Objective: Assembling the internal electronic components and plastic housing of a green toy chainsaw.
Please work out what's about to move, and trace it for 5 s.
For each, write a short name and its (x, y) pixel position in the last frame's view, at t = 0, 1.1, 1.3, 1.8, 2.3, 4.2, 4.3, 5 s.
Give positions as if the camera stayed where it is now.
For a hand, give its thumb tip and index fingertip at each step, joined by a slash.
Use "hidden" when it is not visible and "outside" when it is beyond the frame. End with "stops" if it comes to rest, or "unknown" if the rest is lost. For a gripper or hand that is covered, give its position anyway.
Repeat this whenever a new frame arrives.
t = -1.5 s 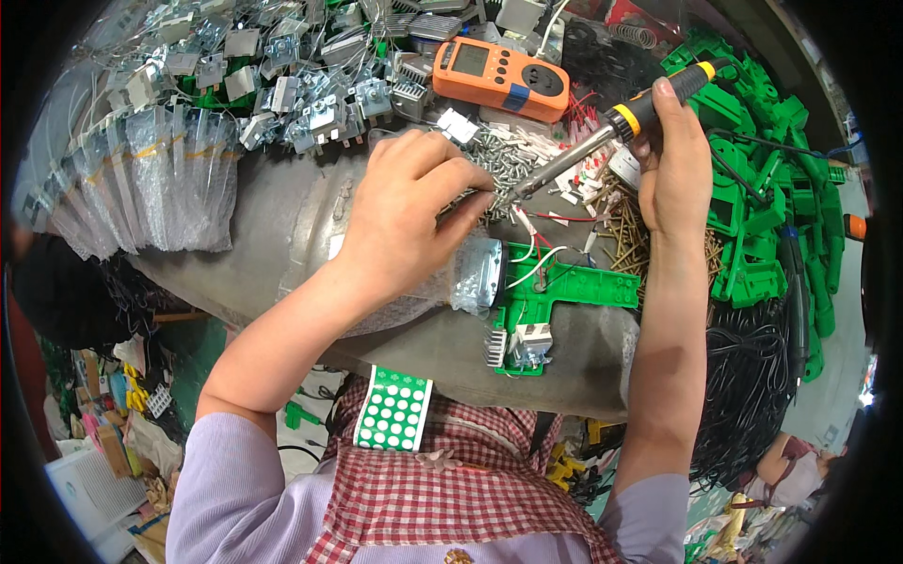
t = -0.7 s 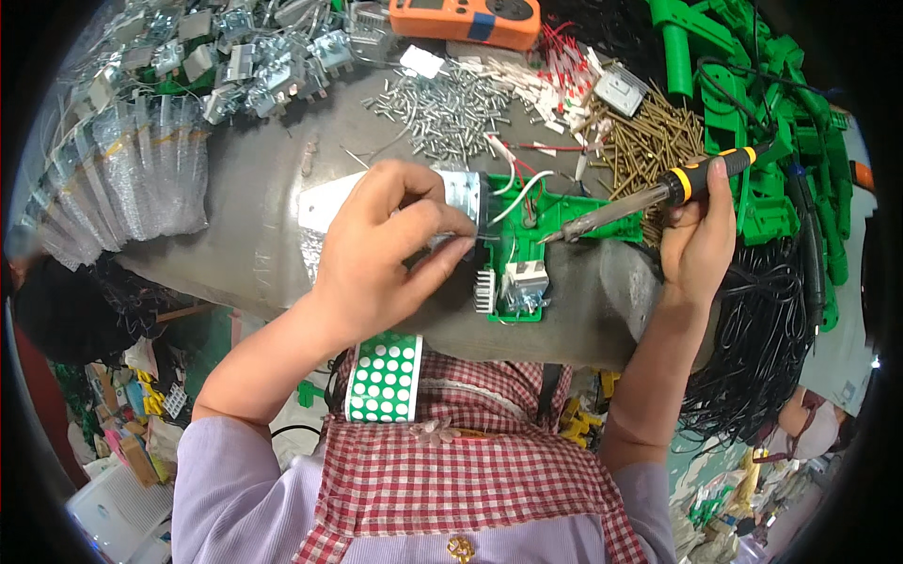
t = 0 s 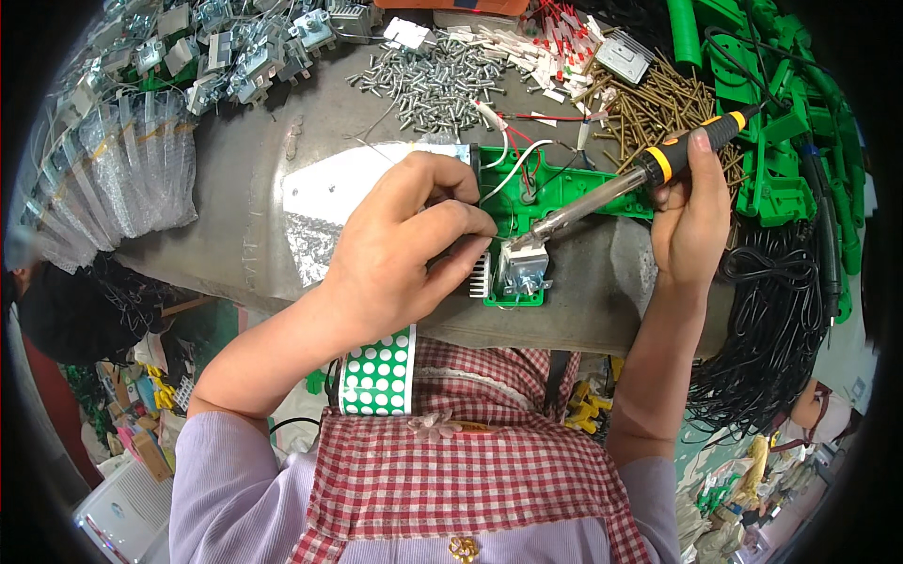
black and yellow soldering iron: (649, 168) (645, 165) (643, 165) (646, 168) (664, 176) stops
thin solder wire: (502, 238) (382, 126) (381, 127) hidden hidden hidden hidden hidden
left hand: (471, 245)/(486, 226) (501, 217)/(504, 199) (502, 215)/(505, 199) (497, 228)/(501, 209) (494, 227)/(499, 212) (495, 230)/(504, 212) (494, 229)/(505, 211) (542, 160)/(548, 88)
right hand: (703, 140)/(676, 136) (700, 131)/(671, 147) (700, 134)/(672, 147) (703, 139)/(674, 145) (719, 151)/(694, 158) (713, 160)/(691, 162) stops

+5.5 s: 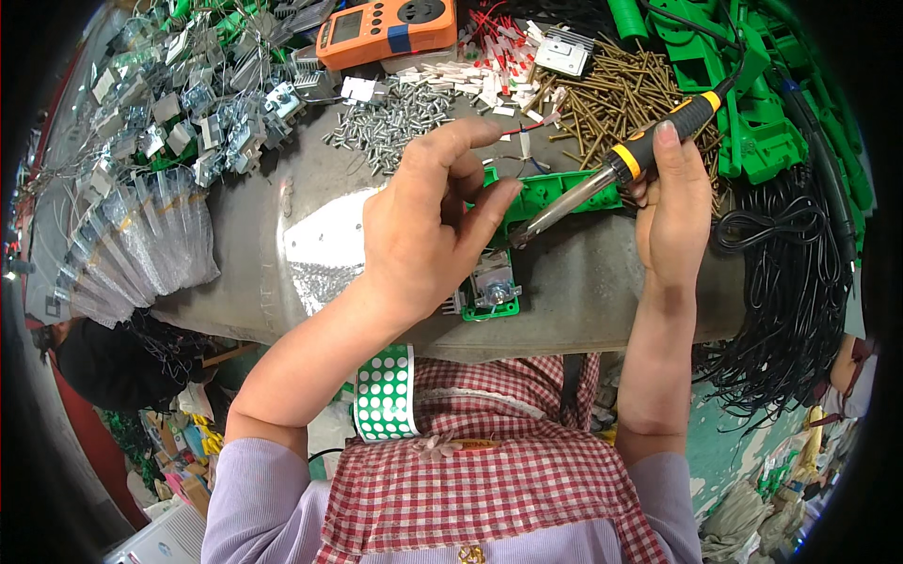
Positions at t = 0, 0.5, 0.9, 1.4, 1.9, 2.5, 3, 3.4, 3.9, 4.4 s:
black and yellow soldering iron: (621, 164) (625, 164) (635, 164) (626, 170) (619, 183) (642, 199) (625, 200) (626, 208) (719, 94) outside
left hand: (490, 188)/(477, 128) (487, 125)/(484, 99) (516, 149)/(531, 144) (466, 222)/(479, 211) (473, 259)/(482, 223) (477, 254)/(484, 227) (475, 257)/(484, 224) (478, 260)/(481, 228) (486, 263)/(490, 232) (490, 270)/(489, 242)
right hand: (666, 124)/(645, 142) (661, 130)/(642, 147) (654, 131)/(635, 143) (655, 129)/(637, 145) (667, 135)/(647, 148) (701, 158)/(678, 167) (682, 159)/(661, 171) (680, 166)/(662, 176) (774, 109)/(761, 87) outside

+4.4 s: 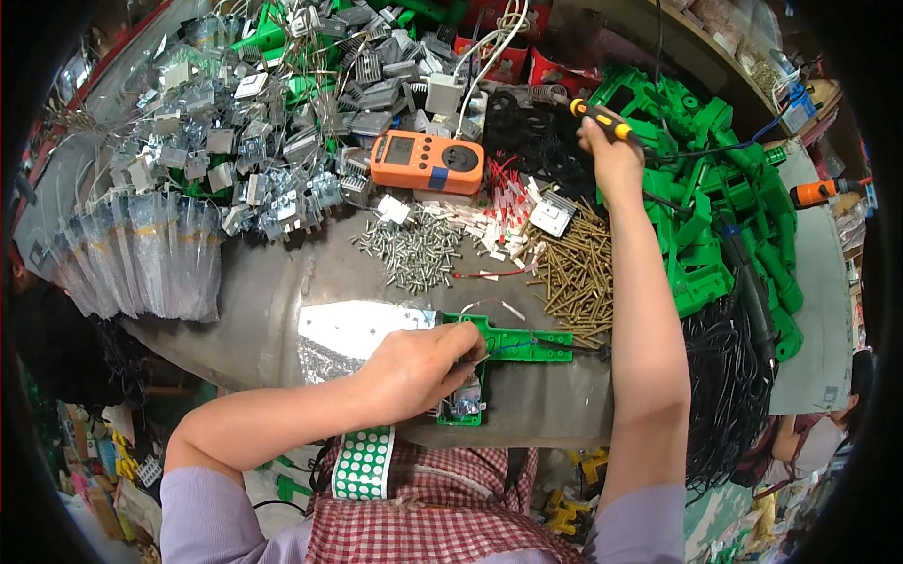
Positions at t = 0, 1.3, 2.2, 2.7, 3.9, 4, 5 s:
black and yellow soldering iron: (593, 114) (575, 126) (575, 126) (575, 126) hidden hidden hidden
black power cord: (593, 351) (593, 351) (593, 351) (593, 351) (580, 332) stops
left hand: (468, 372)/(471, 352) (460, 365)/(466, 343) (464, 363)/(466, 343) (464, 365)/(468, 343) (455, 360)/(481, 338) stops
right hand: (584, 120)/(590, 114) (504, 291)/(504, 281) (501, 311)/(499, 297) (489, 307)/(503, 298) (582, 342)/(583, 323) (575, 339)/(579, 318) (453, 414)/(477, 378)

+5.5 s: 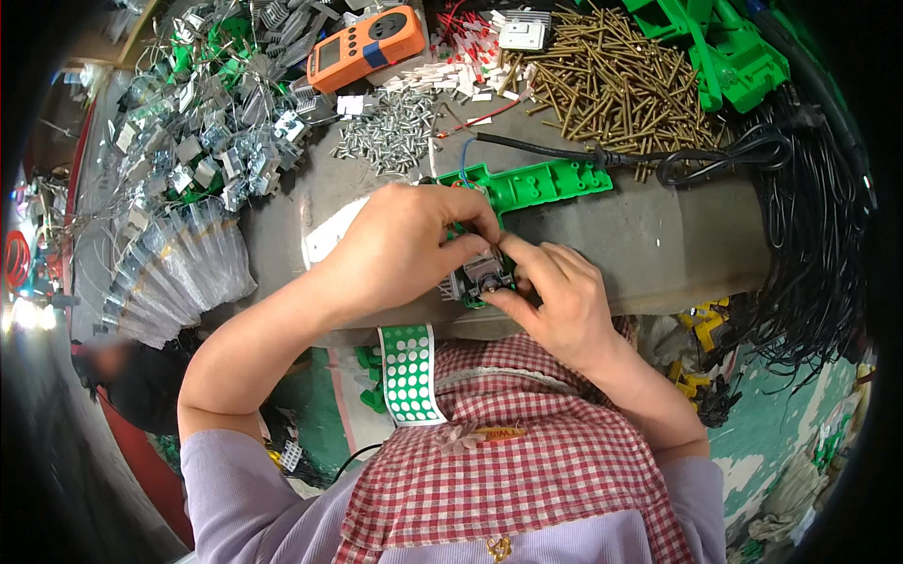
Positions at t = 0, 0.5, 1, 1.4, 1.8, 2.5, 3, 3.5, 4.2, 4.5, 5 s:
green housing half with bubble-wrapped metal blade: (488, 190) (488, 190) (488, 190) (488, 190) (488, 190) (488, 190) (488, 190) (488, 190) (455, 201) (463, 199) (445, 206)
thin solder wire: hidden (418, 273) (429, 286) (430, 296) (437, 304) (326, 191) stops
black power cord: (612, 157) (612, 157) (612, 157) (612, 157) (612, 157) (612, 157) (612, 157) (612, 157) (626, 192) (633, 227) (673, 204)
metal thermostat switch module: (484, 271) (489, 268) (489, 267) (491, 268) (494, 268) hidden hidden (448, 290) hidden hidden hidden
left hand: (478, 248)/(485, 234) (432, 223)/(431, 203) (456, 237)/(460, 224) (454, 248)/(450, 238) (462, 258)/(464, 235) (503, 300)/(518, 281) (518, 298)/(525, 258) (622, 415)/(619, 241) (533, 284)/(560, 223) (525, 298)/(568, 251) (539, 290)/(567, 236)
right hand: (494, 298)/(504, 244) (497, 296)/(505, 238) (499, 297)/(503, 238) (497, 296)/(502, 237) (499, 295)/(505, 238) (709, 152)/(693, 64) (770, 135)/(681, 67) (552, 179)/outside (636, 201)/(634, 184) (649, 243)/(640, 222) (584, 203)/(572, 186)

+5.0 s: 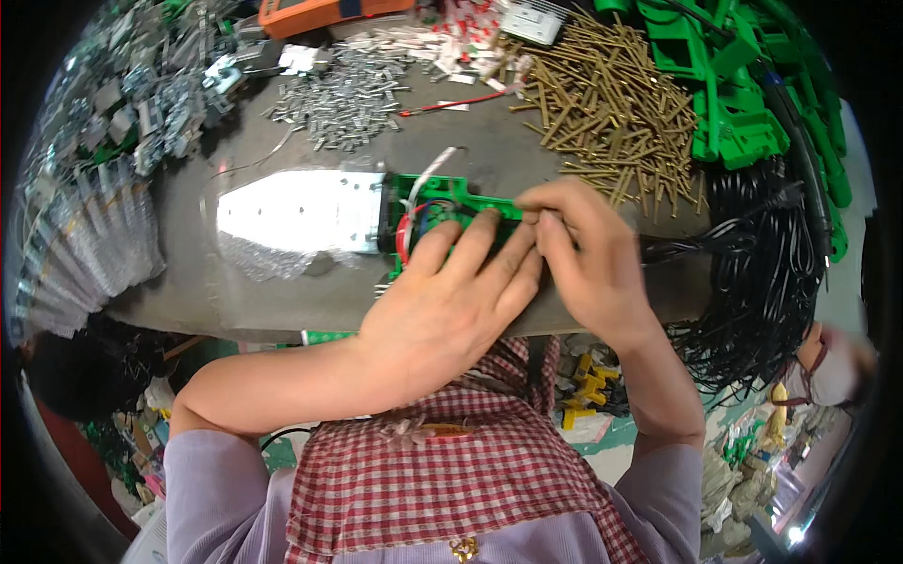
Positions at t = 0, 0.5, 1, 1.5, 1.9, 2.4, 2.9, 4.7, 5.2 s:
black power cord: (652, 250) (605, 266) stops
metal thermostat switch module: hidden (426, 304) (419, 300) (422, 299) (422, 297) (430, 283) (424, 270) hidden hidden
left hand: (487, 303)/(527, 251) (431, 332)/(434, 286) (429, 327)/(438, 289) (430, 326)/(439, 287) (423, 333)/(440, 307) (431, 324)/(440, 282) (430, 312)/(434, 266) (429, 321)/(439, 267) (429, 311)/(438, 262)
right hand: (554, 221)/(546, 202) (496, 149)/(490, 119) (446, 212)/(439, 189) (450, 215)/(443, 195) (443, 243)/(441, 228) (448, 235)/(439, 222) (448, 221)/(435, 201) (457, 235)/(433, 219) (431, 203)/(436, 196)

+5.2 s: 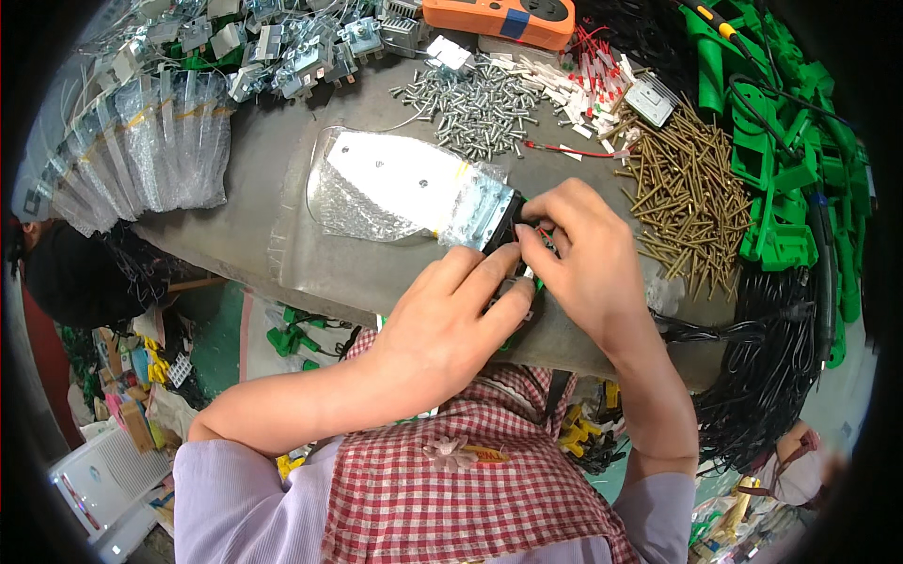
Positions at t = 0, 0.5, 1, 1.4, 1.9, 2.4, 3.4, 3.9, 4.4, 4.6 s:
green housing half with bubble-wrapped metal blade: (511, 226) (521, 226) (522, 229) (533, 224) (501, 238) (528, 232) (526, 227) (538, 229) (498, 213) (500, 208)
green housing cover: hidden hidden (783, 232) (783, 232) (783, 232) (822, 185) (732, 349) (617, 329) (550, 277) (550, 274)
left hand: (494, 326)/(523, 285) (496, 325)/(515, 291) (495, 328)/(521, 287) (495, 321)/(530, 278) (476, 326)/(499, 290) (496, 320)/(525, 284) (488, 325)/(526, 266) (487, 328)/(517, 217) (460, 331)/(527, 205) (453, 323)/(518, 210)
right hand: (529, 231)/(534, 226) (531, 221)/(544, 199) (554, 222)/(550, 199) (573, 257)/(564, 229) (701, 195)/(709, 170) (788, 230)/(815, 216) (681, 344)/(698, 266) (609, 314)/(629, 270) (587, 292)/(606, 240) (587, 288)/(605, 235)

